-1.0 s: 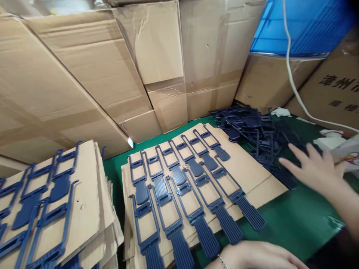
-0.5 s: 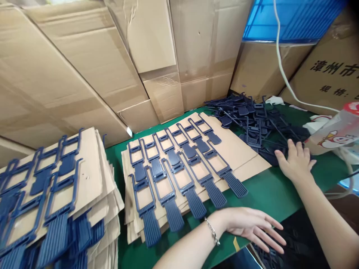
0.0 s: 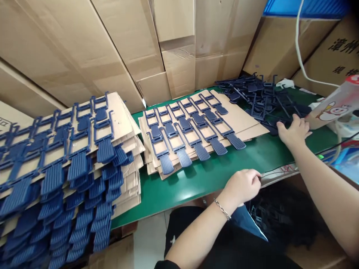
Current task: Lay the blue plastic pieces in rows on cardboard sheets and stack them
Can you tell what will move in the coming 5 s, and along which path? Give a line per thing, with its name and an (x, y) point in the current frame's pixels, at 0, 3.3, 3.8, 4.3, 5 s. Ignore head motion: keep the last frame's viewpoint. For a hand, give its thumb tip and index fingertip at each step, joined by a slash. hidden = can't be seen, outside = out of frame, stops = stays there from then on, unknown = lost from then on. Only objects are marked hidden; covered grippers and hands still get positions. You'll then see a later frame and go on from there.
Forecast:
blue plastic pedal piece: hidden hidden (256, 74) (250, 66) (250, 108)
blue plastic pedal piece: hidden hidden (242, 77) (230, 140) (168, 168)
right hand: (279, 122)/(294, 115) (249, 90)/(251, 90) (257, 79)/(258, 77) (233, 108)/(226, 110) (253, 117)/(252, 116)

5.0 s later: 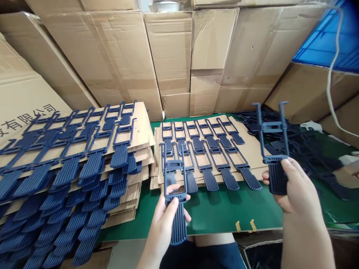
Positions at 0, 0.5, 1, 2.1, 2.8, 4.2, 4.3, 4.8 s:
blue plastic pedal piece: (275, 149) (266, 158) (261, 162) (257, 162) (257, 162) (257, 162) (257, 162) (262, 171)
blue plastic pedal piece: (175, 191) (176, 182) (168, 175) (198, 186) (297, 142) hidden hidden hidden
cardboard sheet with rows of blue pieces: (208, 149) (208, 149) (208, 149) (208, 149) (208, 149) (208, 149) (208, 149) (214, 155)
left hand: (177, 196)/(177, 187) (189, 194)/(180, 183) (182, 188)/(171, 179) (208, 206)/(206, 192) (152, 191)/(152, 182) (162, 176)/(158, 167) (159, 177)/(156, 168) (148, 187)/(147, 176)
right hand: (278, 161)/(275, 158) (267, 164)/(272, 153) (261, 165)/(266, 161) (255, 215)/(248, 202) (302, 152)/(304, 155) (260, 152)/(263, 152) (262, 151)/(263, 152) (267, 152)/(269, 158)

